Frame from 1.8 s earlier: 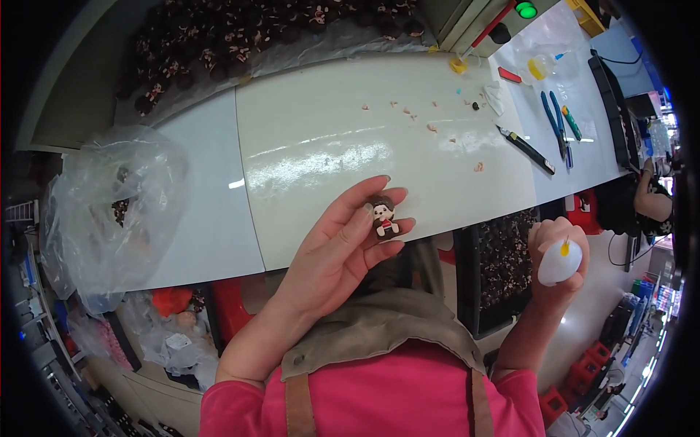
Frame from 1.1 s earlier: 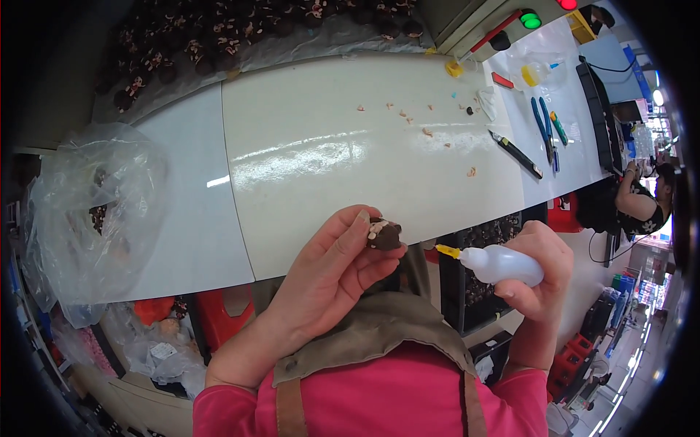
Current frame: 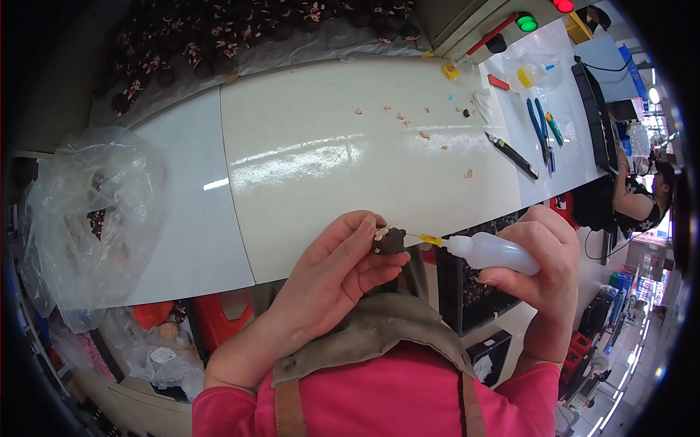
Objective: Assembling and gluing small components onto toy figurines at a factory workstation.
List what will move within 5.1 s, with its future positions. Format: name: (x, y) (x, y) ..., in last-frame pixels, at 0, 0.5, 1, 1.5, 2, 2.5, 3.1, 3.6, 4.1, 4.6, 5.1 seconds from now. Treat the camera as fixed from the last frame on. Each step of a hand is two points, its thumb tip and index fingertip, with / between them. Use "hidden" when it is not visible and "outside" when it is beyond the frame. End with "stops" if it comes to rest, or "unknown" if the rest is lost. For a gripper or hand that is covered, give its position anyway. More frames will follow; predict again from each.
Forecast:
white squeeze glue bottle with yellow nozzle: (492, 252) (508, 244) (547, 120) (531, 116) stops
small brown monkey figurine: (388, 240) (397, 234) (360, 204) (370, 206) (366, 213) (367, 213) (371, 215) (374, 218) (375, 214) (374, 216) (368, 211)
tiny peach plastic part: hidden hidden hidden hidden hidden (445, 191) (408, 215) (394, 214) (392, 211) (391, 215) (386, 208)
left hand: (358, 221)/(380, 220) (368, 215)/(392, 215) (332, 203)/(350, 176) (348, 204)/(362, 174) (338, 207)/(361, 182) (340, 206)/(366, 186) (341, 207)/(369, 188) (347, 208)/(374, 189) (344, 204)/(371, 189) (346, 206)/(372, 190) (339, 203)/(360, 181)
right hand: (476, 284)/(508, 245) (487, 274)/(514, 234) (543, 119)/(545, 110) (497, 182)/(496, 173) (480, 175)/(481, 171) (450, 192)/(450, 185) (414, 210)/(408, 206) (402, 213)/(401, 205) (402, 209)/(392, 203) (404, 216)/(394, 209) (411, 208)/(392, 195)

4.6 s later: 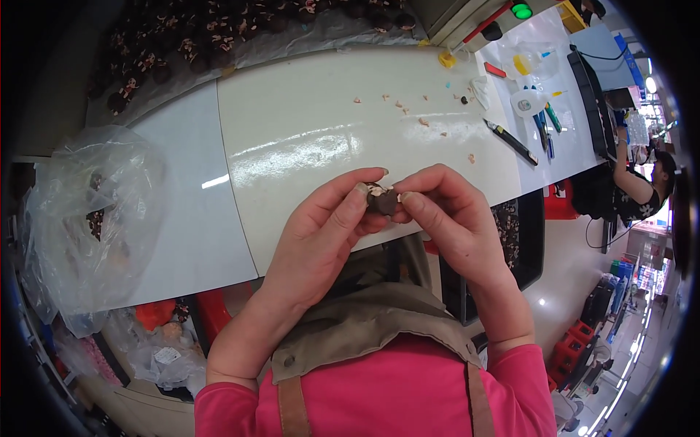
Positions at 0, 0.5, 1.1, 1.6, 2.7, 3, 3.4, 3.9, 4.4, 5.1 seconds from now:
small brown monkey figurine: (382, 200) (376, 195) (375, 187) (380, 196) (499, 236) hidden hidden hidden hidden hidden
small brown monkey figurine: hidden hidden hidden hidden hidden hidden outside outside (413, 292) (405, 277)
left hand: (354, 190)/(378, 174) (347, 186)/(367, 165) (345, 183)/(354, 164) (355, 179)/(373, 170) unknown
right hand: (412, 199)/(402, 193) (419, 190)/(400, 178) (398, 197)/(390, 164) (388, 216)/(389, 174) (494, 238)/(497, 237) (513, 244)/(515, 246) (480, 248)/(483, 246) (438, 278)/(442, 274) (409, 315)/(430, 286) (404, 296)/(419, 275)

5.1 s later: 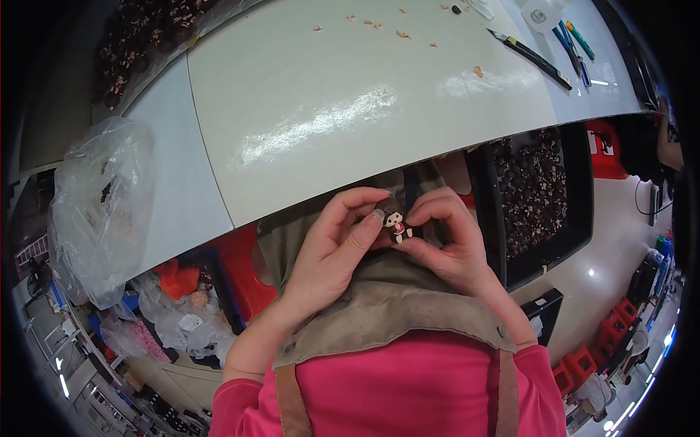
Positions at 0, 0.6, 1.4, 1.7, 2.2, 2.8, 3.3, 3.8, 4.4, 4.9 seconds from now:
left hand: (374, 218)/(382, 193) (369, 213)/(378, 191) (376, 208)/(393, 188) (375, 206)/(393, 189) (377, 203)/(393, 189) (379, 206)/(393, 190) (373, 199)/(391, 192) (371, 195)/(387, 195) (370, 190)/(388, 203) (370, 191)/(385, 208)
right hand: (399, 249)/(414, 220) (397, 246)/(410, 221) (401, 247)/(416, 223) (402, 244)/(417, 220) (409, 236)/(421, 213) (411, 237)/(422, 213) (415, 221)/(418, 208) (415, 211)/(412, 200) (415, 208)/(402, 189) (414, 208)/(402, 191)

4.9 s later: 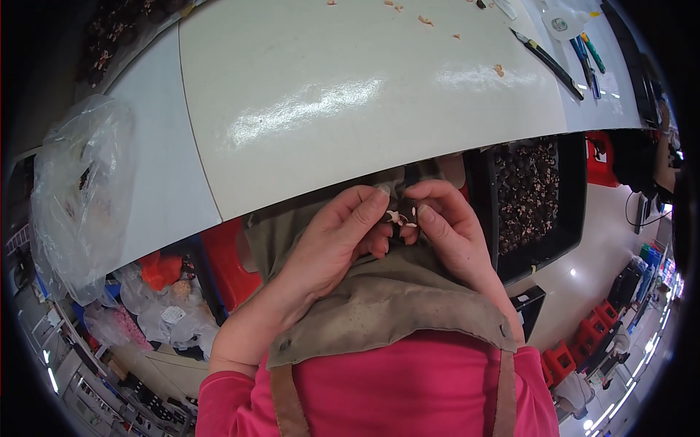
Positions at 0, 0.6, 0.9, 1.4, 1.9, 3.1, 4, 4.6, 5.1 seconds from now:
white squeeze glue bottle with yellow nozzle: (563, 22) (563, 22) (563, 22) (563, 22) (563, 22) (563, 22) (563, 22) (578, 27) (633, 157)
small brown monkey figurine: (400, 213) (397, 217) (408, 215) (406, 218) (410, 219) (401, 227) (392, 224) (408, 231) (408, 223)
left hand: (377, 190)/(390, 208) (371, 187)/(395, 194) (391, 209)/(402, 187) (386, 221)/(403, 187) (390, 223)/(405, 184) (392, 216)/(409, 186) (385, 207)/(407, 186) (409, 244)/(408, 180) (413, 244)/(412, 180)
right hand: (423, 211)/(409, 191) (412, 230)/(405, 199) (408, 240)/(411, 199) (403, 240)/(411, 200) (405, 241)/(412, 204) (424, 224)/(419, 210) (486, 194)/(489, 180) (570, 24)/(574, 23) (618, 152)/(615, 123)

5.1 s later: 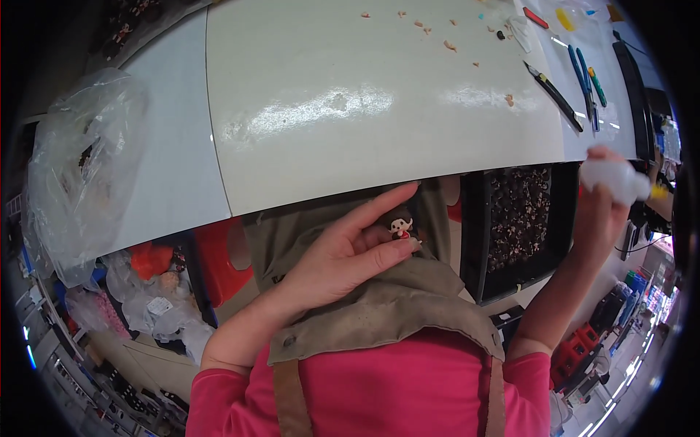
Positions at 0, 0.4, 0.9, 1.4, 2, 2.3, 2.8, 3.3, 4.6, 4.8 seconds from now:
white squeeze glue bottle with yellow nozzle: (612, 180) (543, 256) (479, 299) (462, 252) stops
small brown monkey figurine: (400, 226) (403, 243) (388, 281) (380, 238) stops
left hand: (404, 245)/(407, 189) (407, 264)/(414, 204) (394, 307)/(403, 245) (388, 262)/(395, 207) (388, 263)/(396, 208) (388, 262)/(396, 208) stops
right hand: (599, 177)/(600, 151) (519, 288)/(534, 235) (455, 328)/(482, 279) (444, 273)/(465, 243) (448, 276)/(471, 245) (449, 276)/(475, 247) stops

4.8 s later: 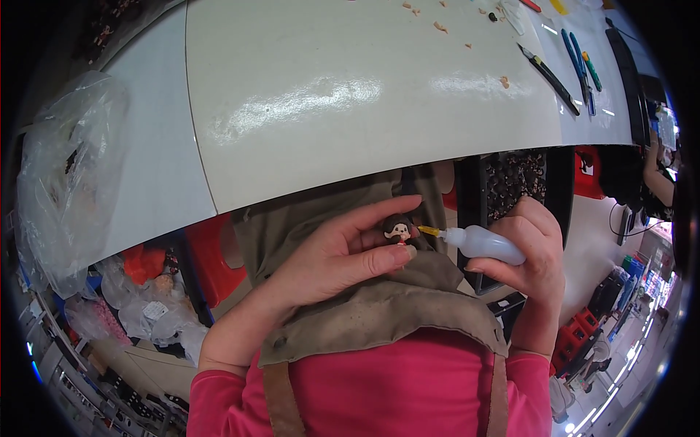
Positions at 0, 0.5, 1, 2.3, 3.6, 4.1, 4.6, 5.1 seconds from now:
white squeeze glue bottle with yellow nozzle: (487, 245) (486, 247) (486, 249) (480, 233) (495, 236) (496, 237) (602, 169) (586, 42)
small brown monkey figurine: (399, 231) (399, 232) hidden (401, 219) (417, 217) (418, 217) (425, 236) (420, 231)
right hand: (468, 270)/(497, 237) (469, 270)/(498, 240) (471, 272)/(501, 242) (468, 257)/(497, 228) (479, 258)/(502, 230) (479, 259)/(505, 232) (594, 177)/(592, 148) (574, 49)/(593, 45)

